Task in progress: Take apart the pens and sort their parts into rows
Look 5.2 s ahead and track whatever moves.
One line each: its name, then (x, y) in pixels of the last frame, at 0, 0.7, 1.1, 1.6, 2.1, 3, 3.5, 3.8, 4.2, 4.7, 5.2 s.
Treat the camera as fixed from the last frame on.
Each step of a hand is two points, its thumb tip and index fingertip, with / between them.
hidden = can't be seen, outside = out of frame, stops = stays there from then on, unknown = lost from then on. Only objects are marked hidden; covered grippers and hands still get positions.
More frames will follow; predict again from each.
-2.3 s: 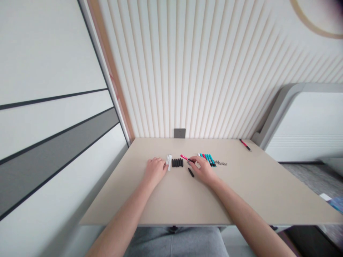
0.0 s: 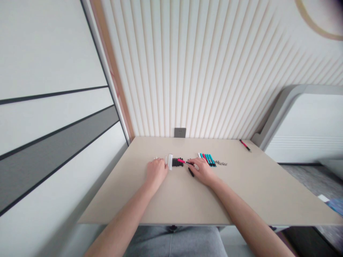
red pen barrel: (183, 162) (183, 163) (183, 163) (182, 163) (182, 163) (181, 166) (181, 164) (181, 163) (180, 163) (177, 159) (181, 162)
white ink refill: hidden (167, 159) hidden hidden hidden (170, 152) (168, 154) (169, 155) (171, 155) (171, 152) (186, 156)
left hand: (165, 164)/(164, 167) (164, 164)/(163, 167) (163, 164)/(163, 167) (163, 164)/(163, 166) (165, 164)/(164, 167) (168, 157)/(169, 156) (171, 156)/(170, 157) (172, 157)/(171, 157) (176, 159)/(177, 157) (179, 162)/(180, 163) (179, 164)/(182, 167)
right hand: (190, 166)/(187, 164) (190, 166)/(187, 164) (189, 166)/(187, 165) (190, 167)/(187, 165) (189, 167)/(186, 165) (188, 169)/(186, 167) (188, 168)/(185, 166) (188, 167)/(185, 165) (186, 169)/(183, 166) (184, 168)/(180, 165) (193, 158)/(190, 155)

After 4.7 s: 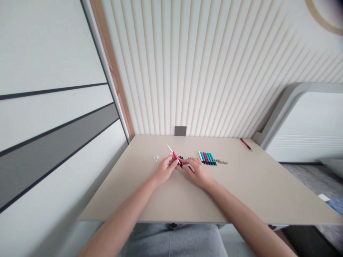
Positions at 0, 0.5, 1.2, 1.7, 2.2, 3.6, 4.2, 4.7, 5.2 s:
red pen barrel: (177, 158) (182, 161) (184, 163) (183, 161) (182, 163) (175, 154) (177, 157) stops
white ink refill: (171, 151) (187, 154) (195, 155) (192, 158) (192, 161) (183, 149) (185, 154) stops
black pen grip: (192, 171) (192, 171) (192, 171) (192, 171) (192, 171) (190, 169) (197, 154) (196, 156) (195, 157)
left hand: (179, 161)/(180, 161) (180, 163)/(183, 165) (184, 171)/(186, 162) (180, 165)/(181, 161) (179, 166)/(180, 163) (174, 158)/(175, 157) stops
right hand: (185, 167)/(180, 163) (193, 157)/(190, 153) (194, 156)/(193, 159) (193, 159)/(192, 160) (192, 162)/(191, 163) (190, 171)/(192, 172) (197, 155)/(194, 152) (195, 158)/(192, 156) (195, 159)/(192, 157)

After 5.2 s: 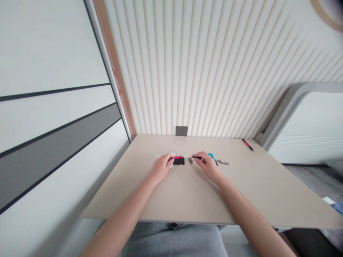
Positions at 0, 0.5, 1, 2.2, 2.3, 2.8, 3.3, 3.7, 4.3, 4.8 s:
red pen barrel: (177, 157) (178, 159) (183, 164) (183, 161) stops
black pen grip: (196, 157) (196, 159) (192, 163) (192, 161) (193, 159) (194, 161) (195, 161) (194, 158) (193, 160) (192, 161)
left hand: (174, 160)/(175, 159) (174, 161)/(176, 161) (179, 166)/(181, 166) (177, 162)/(178, 160) (176, 161)/(176, 159) (173, 159)/(175, 158) (175, 160)/(175, 159) (173, 159)/(175, 158) stops
right hand: (196, 159)/(193, 157) (195, 160)/(191, 159) (191, 165)/(188, 156) (195, 160)/(194, 165) (196, 158)/(195, 163) (198, 157)/(195, 159) (199, 156)/(197, 166) (197, 159)/(197, 164) (196, 161)/(195, 161) (194, 162)/(194, 163)

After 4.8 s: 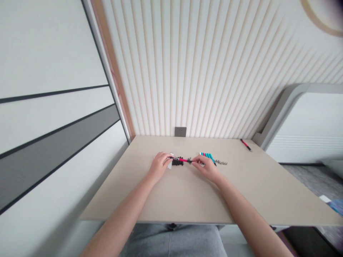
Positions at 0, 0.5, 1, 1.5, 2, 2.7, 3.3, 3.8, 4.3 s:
right hand: (193, 163)/(192, 164) (216, 157)/(214, 157) (214, 156)/(213, 157) (198, 159)/(196, 158) (198, 159)/(196, 159) (198, 160)/(196, 157) (199, 159)/(198, 156) (197, 160)/(195, 159) (198, 158)/(195, 161)

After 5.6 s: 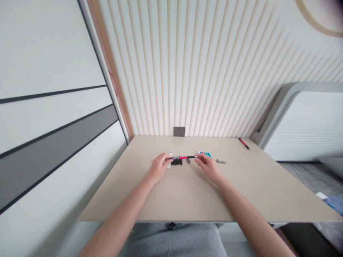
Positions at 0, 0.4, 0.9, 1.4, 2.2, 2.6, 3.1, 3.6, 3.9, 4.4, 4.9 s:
red pen barrel: (183, 157) (183, 159) (177, 160) (180, 167) (183, 171) (183, 170) (186, 166) (189, 164) stops
black pen grip: (191, 157) (191, 159) (183, 165) (180, 176) (182, 182) (181, 180) (184, 176) (188, 174) (190, 175) (189, 178) (191, 179)
left hand: (171, 160)/(172, 160) (172, 161)/(172, 160) (171, 155)/(169, 151) (181, 166)/(182, 161) (184, 170)/(185, 164) (183, 170)/(185, 164) (181, 165)/(185, 162) (172, 160)/(176, 159) (172, 161)/(176, 159) stops
right hand: (196, 159)/(194, 158) (197, 160)/(196, 164) (188, 170)/(186, 173) (185, 167)/(183, 159) (182, 177)/(186, 153) (181, 175)/(187, 152) (184, 170)/(189, 151) (188, 166)/(191, 149) (188, 166)/(191, 149) (187, 169)/(188, 152) (187, 169)/(187, 153)

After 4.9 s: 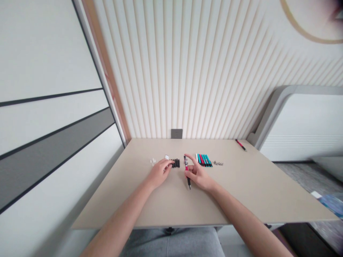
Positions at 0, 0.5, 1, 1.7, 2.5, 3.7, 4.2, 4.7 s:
red pen barrel: (187, 169) (197, 155) (236, 151) (237, 148) (238, 145) stops
black pen grip: (189, 182) (194, 148) hidden hidden hidden hidden hidden hidden
right hand: (185, 172)/(185, 156) (196, 157)/(195, 153) (234, 152)/(234, 153) (238, 153)/(242, 152) (241, 149)/(242, 149) (249, 152)/(249, 154) (246, 150)/(246, 151) (247, 151)/(246, 151)

